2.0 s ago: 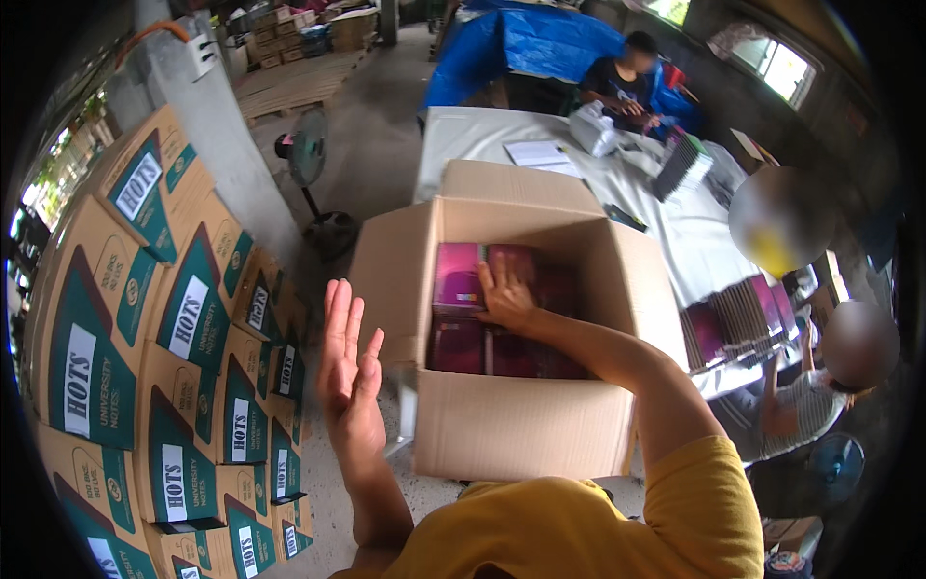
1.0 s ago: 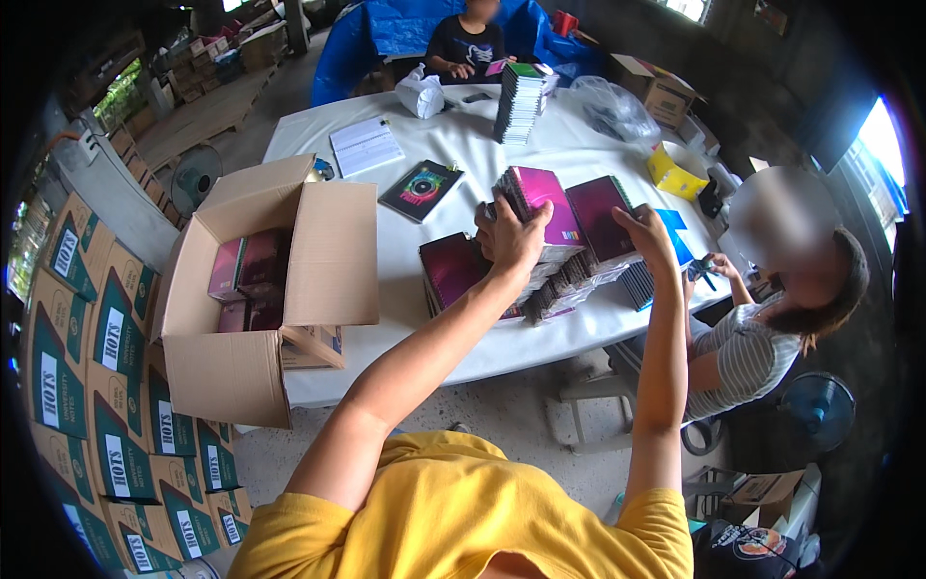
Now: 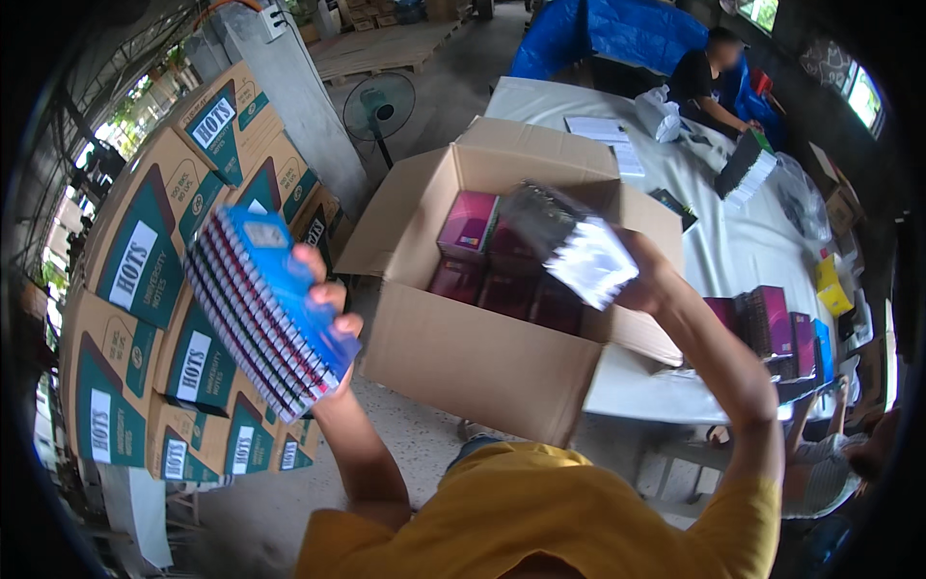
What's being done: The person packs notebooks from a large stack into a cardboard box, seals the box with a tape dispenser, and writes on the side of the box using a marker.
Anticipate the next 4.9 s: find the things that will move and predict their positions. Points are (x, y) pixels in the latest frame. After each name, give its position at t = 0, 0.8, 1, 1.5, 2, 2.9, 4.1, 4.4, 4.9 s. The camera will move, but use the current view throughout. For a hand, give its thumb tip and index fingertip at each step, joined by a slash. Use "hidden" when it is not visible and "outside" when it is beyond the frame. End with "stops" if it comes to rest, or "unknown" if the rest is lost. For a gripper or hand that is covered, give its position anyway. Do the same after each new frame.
wrapped spiral notebook bundle: (269, 311) (452, 270) stops
wrapped spiral notebook bundle: (567, 243) (524, 285) (515, 295) (508, 285) stops
wrapped spiral notebook bundle: (770, 318) (770, 318) (770, 318) (770, 318) (778, 312) (485, 259) (576, 285) (567, 299) (577, 304)
wrapped spiral notebook bundle: (802, 344) (802, 344) (802, 344) (802, 344) (799, 343) (636, 208) (575, 240) stops
left hand: (237, 321)/(281, 243) (322, 223)/(330, 185) (328, 233)/(357, 185) (709, 385)/(713, 340) (786, 334)/(761, 294) (430, 266)/(464, 222) (374, 211)/(426, 176) (283, 236)/(330, 181) (707, 450)/(714, 407)
right hand: (598, 218)/(570, 231) (520, 277)/(550, 284) (507, 324)/(533, 319) (760, 355)/(782, 323) (782, 377)/(807, 324) (658, 246)/(671, 175) (523, 259)/(571, 256) (547, 331)/(569, 304) (753, 363)/(760, 350)

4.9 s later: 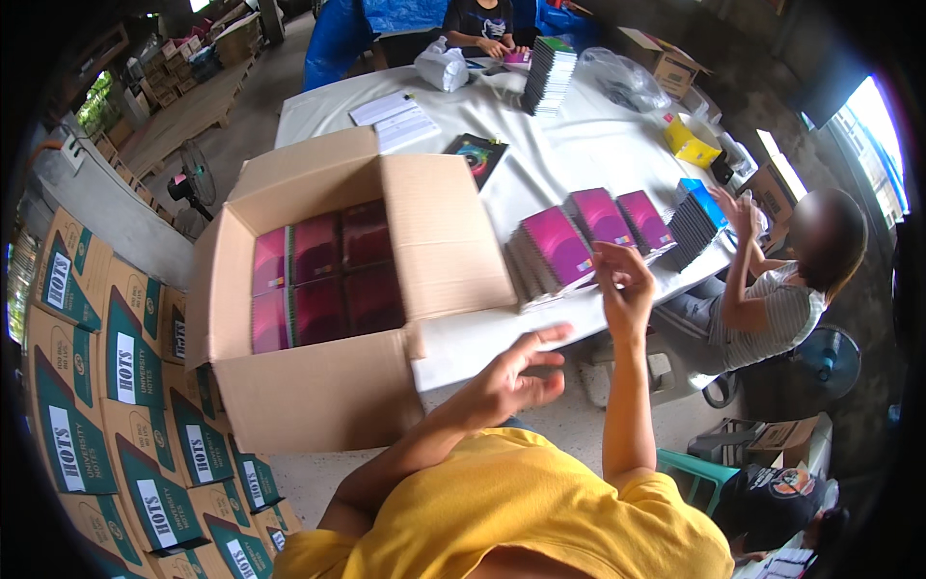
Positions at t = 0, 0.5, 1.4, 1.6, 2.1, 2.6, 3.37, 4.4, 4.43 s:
wrapped spiral notebook bundle: (556, 248) (561, 241) (266, 247) (274, 241) (249, 249) stops
wrapped spiral notebook bundle: (599, 219) (594, 218) (456, 175) (342, 201) (295, 238) (300, 232) stops
wrapped spiral notebook bundle: hidden hidden hidden (532, 248) (532, 248) (539, 258) (353, 334) (252, 318) (252, 318)
wrapped spiral notebook bundle: (644, 221) (644, 221) (644, 221) (644, 221) (644, 221) (634, 218) (616, 205) (291, 296) (305, 299)
left hand: (566, 385)/(566, 330) (581, 254)/(533, 230) (276, 269)/(249, 217) (276, 277)/(274, 230) (275, 278)/(262, 228) (548, 259)/(493, 264) (317, 395)/(317, 318) (193, 329)/(165, 309) (194, 332)/(167, 307)
right hand: (598, 261)/(598, 245) (591, 225)/(602, 203) (483, 157)/(458, 136) (312, 210)/(345, 164) (304, 275)/(300, 227) (634, 243)/(654, 196) (670, 207)/(620, 189) (290, 288)/(308, 256) (307, 298)/(321, 266)

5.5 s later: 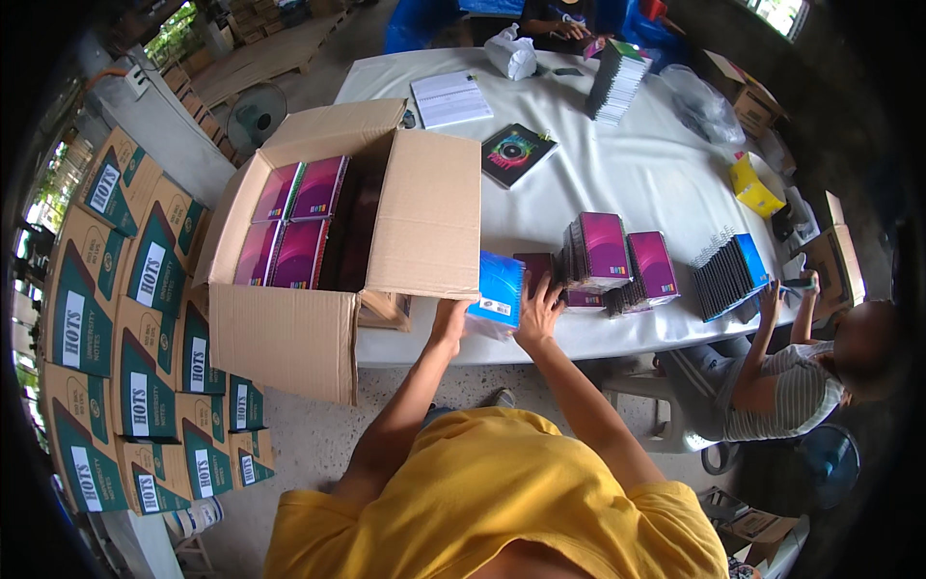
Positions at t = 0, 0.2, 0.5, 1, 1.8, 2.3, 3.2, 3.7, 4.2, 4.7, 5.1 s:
wrapped spiral notebook bundle: (495, 292) (525, 325) (436, 346) (239, 314) (253, 246) (356, 252) (339, 262) (343, 256) (348, 249) stops
wrapped spiral notebook bundle: (535, 275) (531, 260) (534, 258) (319, 164) (360, 179) stops
wrapped spiral notebook bundle: (599, 248) (599, 248) (599, 248) (599, 248) (599, 248) (599, 248) (599, 248) (606, 244) (579, 221) (277, 182) (263, 177)
wrapped spiral notebook bundle: (650, 266) (650, 266) (650, 266) (650, 266) (650, 266) (650, 266) (650, 266) (642, 265) (673, 260) (341, 156) (309, 170)
left hand: (479, 291)/(480, 286) (473, 327)/(514, 323) (390, 334)/(470, 325) (222, 326)/(254, 285) (233, 249)/(260, 221) (212, 251)/(198, 226) (340, 258)/(370, 208) (599, 242)/(560, 230) (510, 192)/(517, 164) (272, 229)/(265, 176) (263, 205)/(262, 174)
right hand: (511, 306)/(535, 272) (515, 291)/(533, 264) (579, 274)/(532, 249) (318, 164)/(339, 128) (220, 249)/(240, 165) (319, 263)/(341, 216) (518, 318)/(522, 274) (642, 260)/(656, 269) (701, 277)/(689, 251) (343, 166)/(354, 111) (327, 198)/(312, 168)

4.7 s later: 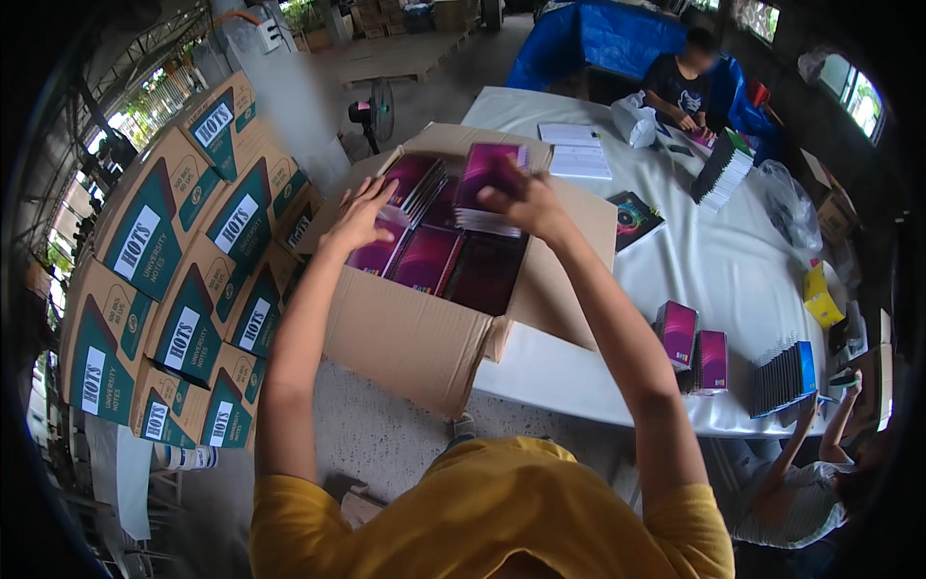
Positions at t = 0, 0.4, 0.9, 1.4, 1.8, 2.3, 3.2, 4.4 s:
wrapped spiral notebook bundle: (491, 185) (446, 186) stops
wrapped spiral notebook bundle: (676, 334) (676, 334) (676, 334) (640, 339) (653, 344) (472, 358) (363, 221) (360, 234)
wrapped spiral notebook bundle: (709, 360) (709, 360) (709, 356) (725, 369) (724, 353) (582, 185) (496, 195) (496, 194)
left hand: (391, 230)/(397, 177) (392, 204)/(398, 175) (666, 374)/(652, 336) (634, 335)/(638, 343) (624, 323)/(662, 333) (400, 343)/(434, 319) (328, 205)/(330, 190) (654, 358)/(632, 334)
right hand: (496, 197)/(514, 148) (462, 219)/(453, 186) (692, 378)/(724, 349) (736, 384)/(727, 364) (753, 386)/(726, 342) (568, 222)/(593, 165) (505, 228)/(508, 189) (670, 380)/(696, 344)

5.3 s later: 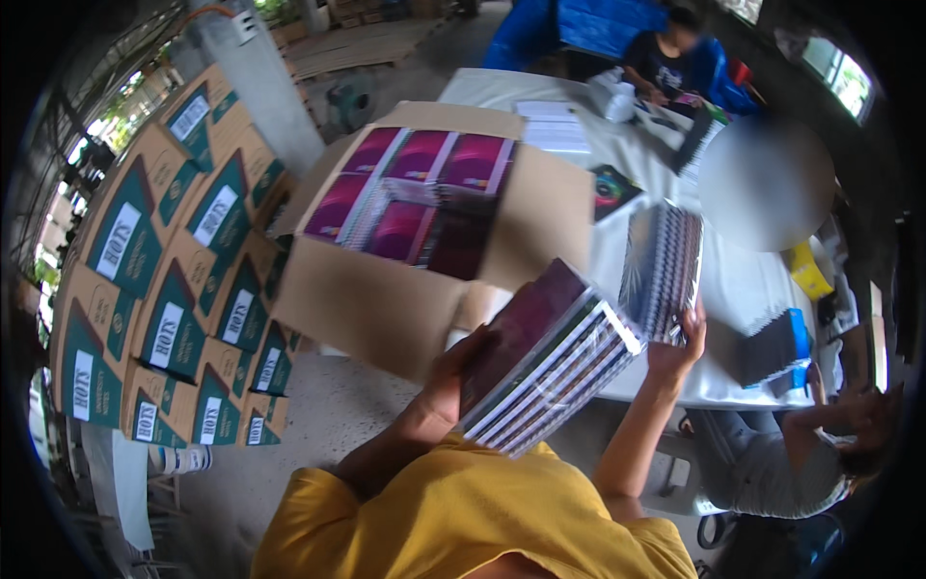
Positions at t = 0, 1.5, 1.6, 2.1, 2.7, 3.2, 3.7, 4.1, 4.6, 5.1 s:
brown cardboard box: (420, 232) (420, 232) (420, 232) (430, 225) (415, 214) (422, 224) (429, 225) (425, 225) (428, 216) (435, 213)
blue tape dispenser: (488, 132) (488, 132) (488, 132) (488, 132) (488, 132) (488, 132) (488, 132) (483, 134) (532, 165) (565, 202)
wrapped spiral notebook bundle: (547, 359) (395, 220) (395, 220) hidden hidden hidden hidden hidden hidden hidden
wrapped spiral notebook bundle: (661, 272) (449, 227) (455, 229) hidden hidden hidden hidden hidden hidden hidden
left hand: (461, 323)/(507, 321) (314, 275)/(300, 243) (323, 265)/(297, 221) (326, 211)/(331, 193) (426, 238)/(420, 219) (406, 232)/(403, 207) (370, 170)/(354, 152) (363, 179)/(350, 163) (367, 174)/(354, 156) (368, 174)/(351, 159)
right hand: (686, 314)/(674, 257) (428, 250)/(451, 216) (517, 283)/(521, 279) (556, 188)/(534, 188) (477, 113)/(479, 123) (417, 146)/(454, 132) (453, 148)/(464, 139) (457, 134)/(473, 127) (520, 156)/(527, 140) (547, 201)/(546, 191)

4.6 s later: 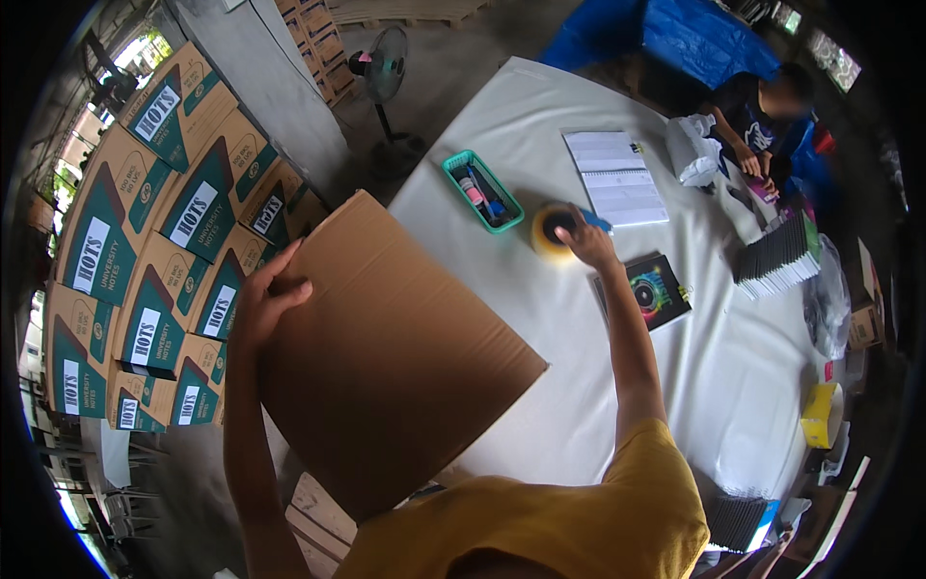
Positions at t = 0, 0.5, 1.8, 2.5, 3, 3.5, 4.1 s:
brown cardboard box: (388, 347) (396, 349) (347, 395) (347, 395) (347, 395) (349, 379) (333, 413)
blue tape dispenser: (566, 230) (590, 300) (344, 375) (321, 420) (314, 338) (322, 333) (519, 519)
left hand: (304, 291)/(297, 244) (311, 281)/(297, 238) (249, 244)/(327, 281) (244, 206)/(252, 212) (333, 233)/(331, 229) (348, 235)/(349, 217) (414, 493)/(450, 415)
right hand: (550, 226)/(567, 200) (566, 304)/(570, 286) (359, 427)/(314, 366) (305, 439)/(280, 379) (271, 325)/(279, 283) (275, 323)/(285, 279) (494, 559)/(480, 499)

